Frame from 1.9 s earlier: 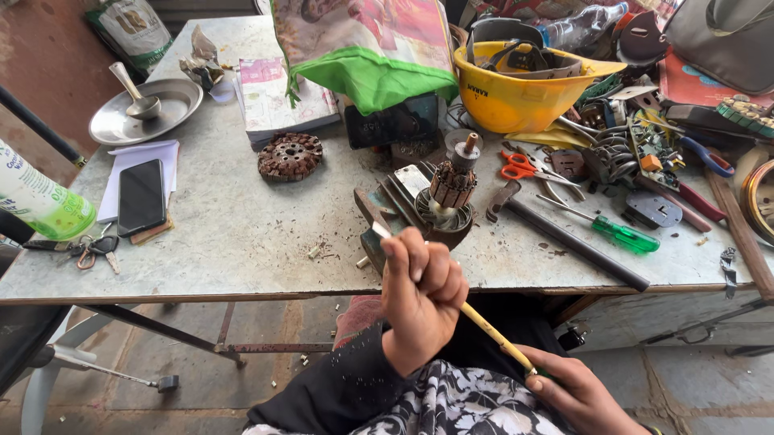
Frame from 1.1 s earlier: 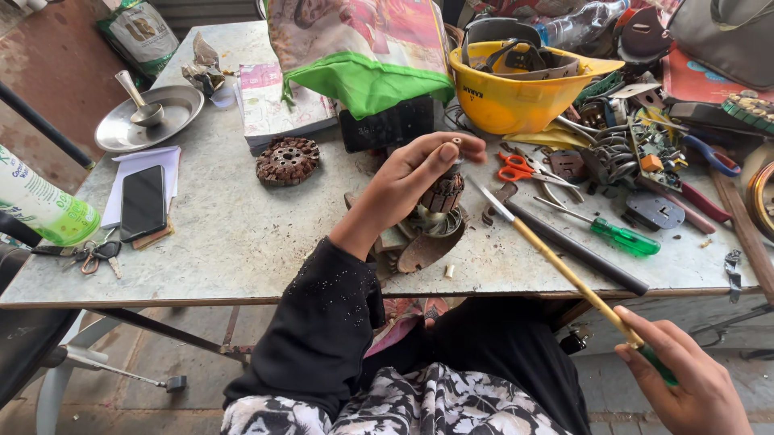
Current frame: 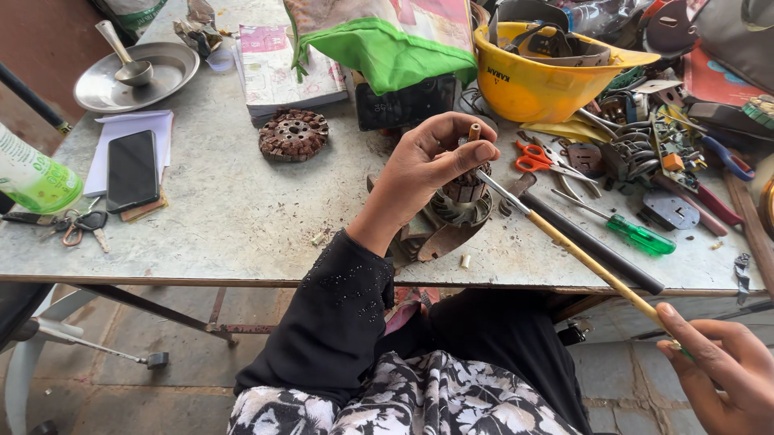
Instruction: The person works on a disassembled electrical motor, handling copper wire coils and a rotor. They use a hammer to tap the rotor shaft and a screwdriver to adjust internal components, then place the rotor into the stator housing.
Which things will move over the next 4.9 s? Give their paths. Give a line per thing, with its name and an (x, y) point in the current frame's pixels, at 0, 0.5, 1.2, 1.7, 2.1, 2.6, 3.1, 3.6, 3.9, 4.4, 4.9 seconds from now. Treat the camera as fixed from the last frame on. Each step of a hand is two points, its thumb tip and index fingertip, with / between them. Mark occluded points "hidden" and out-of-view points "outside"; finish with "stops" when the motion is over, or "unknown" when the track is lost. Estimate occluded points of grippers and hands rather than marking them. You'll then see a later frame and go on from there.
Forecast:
long yellow-shafted screwdriver with green handle: (593, 262) (509, 304) (596, 277) (591, 268) (608, 275) (609, 272) (624, 279) (586, 271) (541, 267) (585, 259) (521, 268)
left hand: (485, 149)/(490, 136) (474, 139)/(494, 138) (474, 150)/(492, 130) (476, 150)/(496, 136) (477, 158)/(497, 147) (472, 149)/(488, 140) (479, 157)/(498, 150) (475, 151)/(495, 143) (473, 144)/(493, 139) (475, 152)/(495, 149) (478, 150)/(499, 147)
right hand: (661, 349)/(658, 307) (567, 341)/(549, 302) (646, 346)/(654, 307) (653, 345)/(654, 303) (691, 372)/(684, 325) (690, 364)/(684, 320) (704, 367)/(697, 327) (646, 352)/(636, 310) (583, 336)/(564, 310) (650, 329)/(646, 291) (551, 329)/(536, 308)

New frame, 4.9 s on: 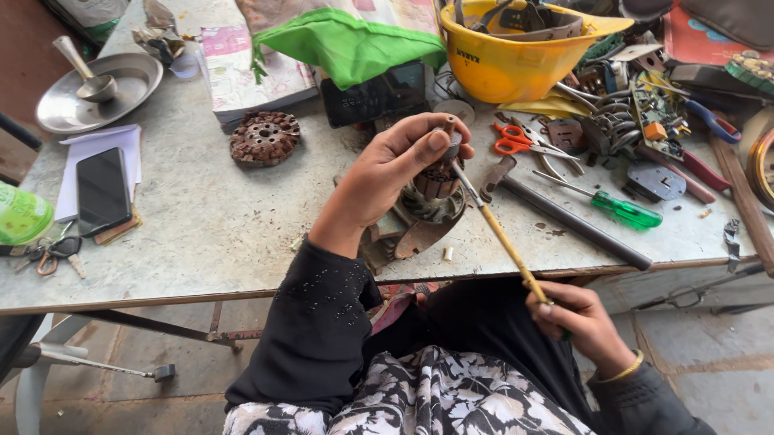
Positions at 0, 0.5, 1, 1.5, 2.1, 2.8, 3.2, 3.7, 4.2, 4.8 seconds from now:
long yellow-shafted screwdriver with green handle: (510, 250) (504, 259) (530, 265) (543, 249) (553, 246) (579, 261) (605, 262) (619, 205) (584, 176) (580, 168)
left hand: (442, 138)/(466, 132) (432, 136)/(453, 128) (441, 145)/(446, 128) (444, 151)/(443, 130) (442, 150)/(446, 130) (448, 158)/(450, 134) (450, 161)/(439, 137) (449, 166)/(445, 148) (444, 165)/(445, 152) (439, 170)/(441, 157)
right hand: (545, 309)/(528, 290) (539, 318)/(522, 300) (583, 320)/(576, 286) (591, 315)/(586, 281) (610, 308)/(605, 271) (661, 330)/(656, 294) (672, 338)/(668, 300) (672, 269)/(675, 248) (609, 200)/(609, 188) (579, 193)/(583, 184)

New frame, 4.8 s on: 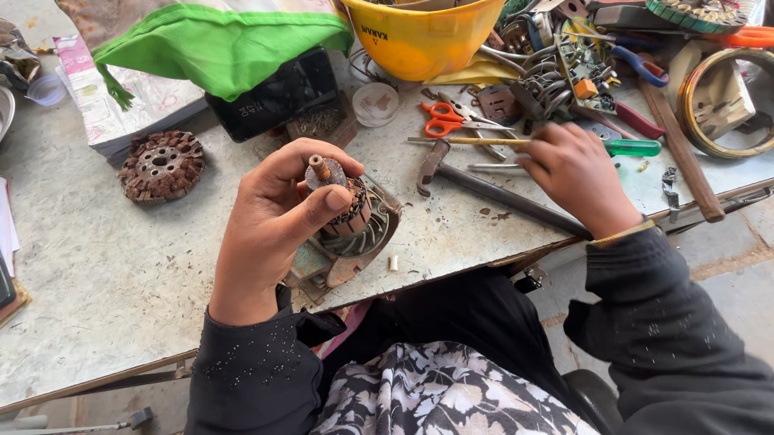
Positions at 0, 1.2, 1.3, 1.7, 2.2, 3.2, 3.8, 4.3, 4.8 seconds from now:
motor rotor with shaft and fan: (343, 210) (341, 206) (340, 204) (340, 206) (340, 206) (340, 212) (344, 213) (335, 202) (326, 193)
orange-handled scissors: (456, 122) (536, 96) (566, 96) (566, 275) (479, 347) (399, 234) (392, 239) (414, 246) (390, 231)
left hand: (346, 193)/(350, 172) (346, 181)/(353, 163) (344, 178)/(351, 161) (346, 186)/(356, 164) (342, 185)/(363, 176) (347, 191)/(375, 175) (364, 202)/(379, 166) (323, 163)/(359, 148) (297, 149)/(337, 149)
right hand: (519, 163)/(522, 152) (592, 76)/(592, 75) (611, 53)/(610, 53) (569, 219)/(558, 222) (489, 354)/(458, 327) (451, 250)/(425, 221) (448, 268)/(418, 230) (439, 261)/(414, 220) (413, 265)/(386, 212)

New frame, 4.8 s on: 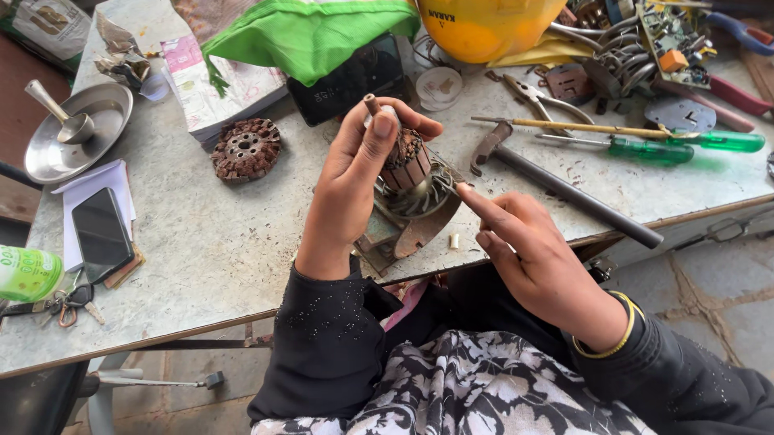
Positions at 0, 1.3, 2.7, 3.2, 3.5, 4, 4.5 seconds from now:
motor rotor with shaft and fan: (404, 162) (349, 138) (418, 117) (398, 124) (384, 128) (390, 135) (390, 156)
orange-handled scissors: (466, 197) (611, 161) stops
left hand: (381, 117)/(415, 121) (301, 112)/(328, 85) (400, 126)/(389, 70) (397, 133)/(362, 64) (391, 131)/(355, 61) (399, 149)/(367, 66) (394, 176)/(363, 88)
right hand: (481, 240)/(457, 185) (557, 170)/(555, 154) (487, 169)/(482, 184) (469, 186)/(452, 186) (539, 173)/(521, 167) (573, 184)/(579, 172) (556, 193)/(561, 180)

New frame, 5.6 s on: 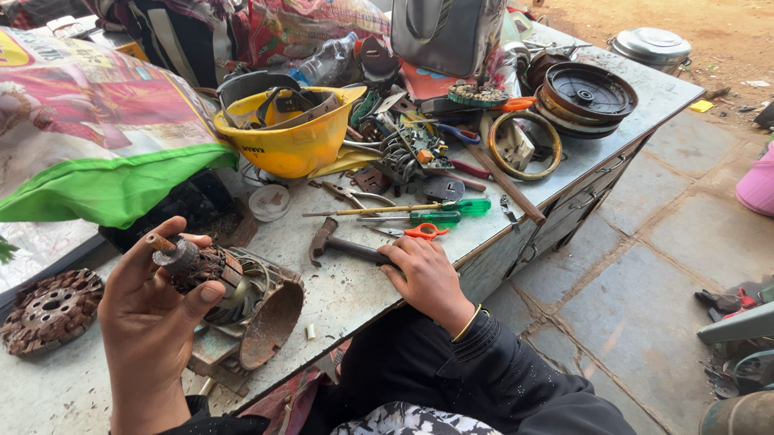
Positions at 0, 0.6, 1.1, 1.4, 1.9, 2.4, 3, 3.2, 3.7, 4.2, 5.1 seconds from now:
motor rotor with shaft and fan: (213, 275) (213, 259) (223, 261) (249, 272) (245, 274) (241, 273) (244, 269) (246, 269) (244, 273) (242, 277) (234, 274)
claw hammer with dark handle: (373, 255) (373, 255) (373, 255) (373, 255) (373, 255) (373, 255) (373, 255) (373, 255) (368, 263) (355, 254) (333, 258)
left hand: (215, 289)/(168, 229) (230, 270)/(180, 213) (250, 283)/(202, 216) (274, 285)/(248, 225) (226, 248)/(247, 221) (252, 265)/(244, 222) (240, 255)/(236, 213) (240, 255)/(234, 215) (241, 261)/(229, 222) (223, 253)/(233, 225) (217, 245)/(234, 224)
right hand: (382, 269)/(381, 249) (387, 268)/(387, 246) (386, 267)/(385, 247) (386, 266)/(384, 245) (387, 265)/(385, 244) (392, 265)/(390, 241) (391, 265)/(384, 242) (389, 266)/(384, 243) (387, 269)/(383, 245) (390, 271)/(381, 238) (411, 271)/(397, 248)

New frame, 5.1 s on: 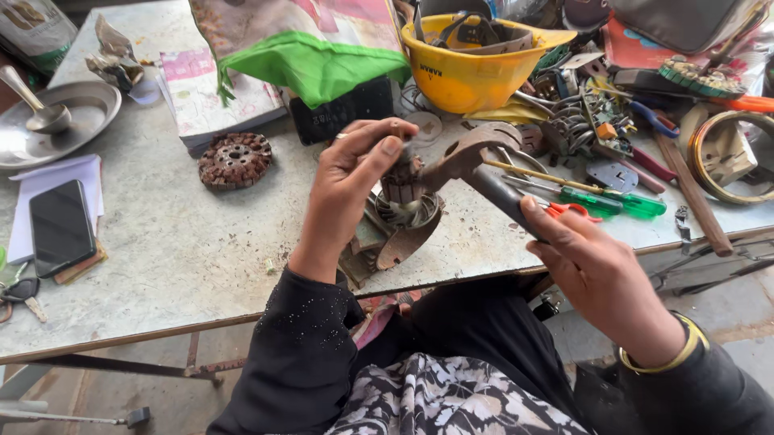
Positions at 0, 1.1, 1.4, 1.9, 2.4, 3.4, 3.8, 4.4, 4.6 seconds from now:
motor rotor with shaft and fan: (403, 181) (412, 186) (416, 188) (418, 187) (418, 189) (232, 167) (194, 189) (188, 186) (188, 186)
claw hammer with dark handle: (508, 199) (685, 162) (527, 208) (592, 173) (526, 201) (517, 205) stops
left hand: (401, 148)/(417, 135) (399, 151)/(414, 138) (398, 148)/(415, 138) (406, 161)/(408, 124) (410, 167)/(414, 132) (232, 148)/(218, 113) (216, 200)/(210, 173) (368, 209)/(333, 142) (426, 220)/(372, 135)
right hand: (558, 245)/(558, 216) (639, 221)/(686, 168) (557, 260)/(553, 217) (580, 232)/(602, 181) (533, 240)/(536, 196) (525, 218)/(519, 201) (521, 222)/(515, 205) (525, 225)/(518, 208) (527, 225)/(519, 209)

